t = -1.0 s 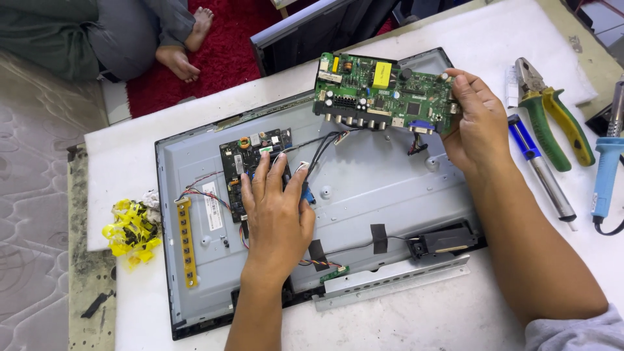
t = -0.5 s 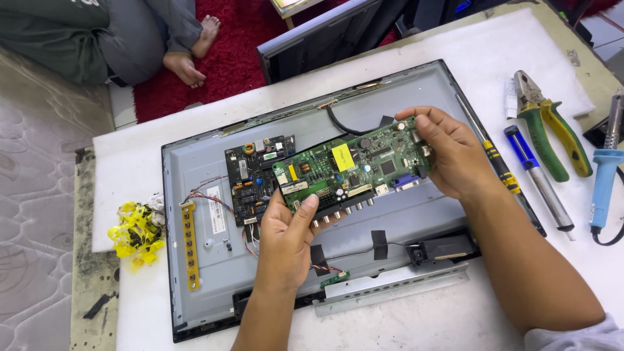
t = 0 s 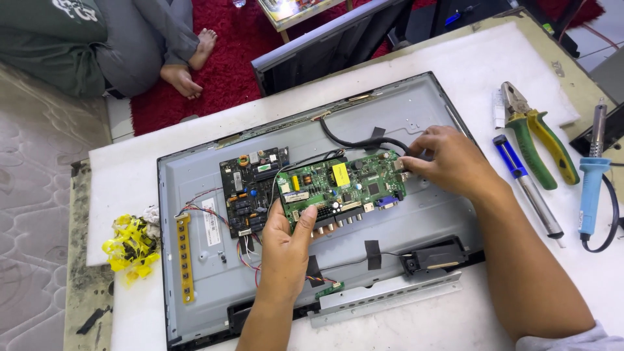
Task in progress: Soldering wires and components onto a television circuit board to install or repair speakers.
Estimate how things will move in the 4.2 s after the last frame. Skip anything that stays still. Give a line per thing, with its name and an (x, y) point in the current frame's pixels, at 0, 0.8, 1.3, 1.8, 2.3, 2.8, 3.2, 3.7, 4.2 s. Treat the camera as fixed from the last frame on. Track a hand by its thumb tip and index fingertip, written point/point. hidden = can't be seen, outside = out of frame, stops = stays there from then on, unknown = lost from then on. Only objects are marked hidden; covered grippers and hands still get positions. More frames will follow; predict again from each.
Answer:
green TV circuit board: (341, 190) (353, 195) (359, 196) stops
left hand: (311, 207)/(301, 188) (330, 214)/(320, 196) (336, 216)/(327, 194) (335, 217)/(329, 195) (333, 216)/(322, 191) (332, 216)/(313, 189) (333, 216)/(322, 191) stops
right hand: (400, 162)/(411, 162) (386, 170)/(389, 129) (391, 161)/(383, 155) (390, 180)/(382, 171) stops

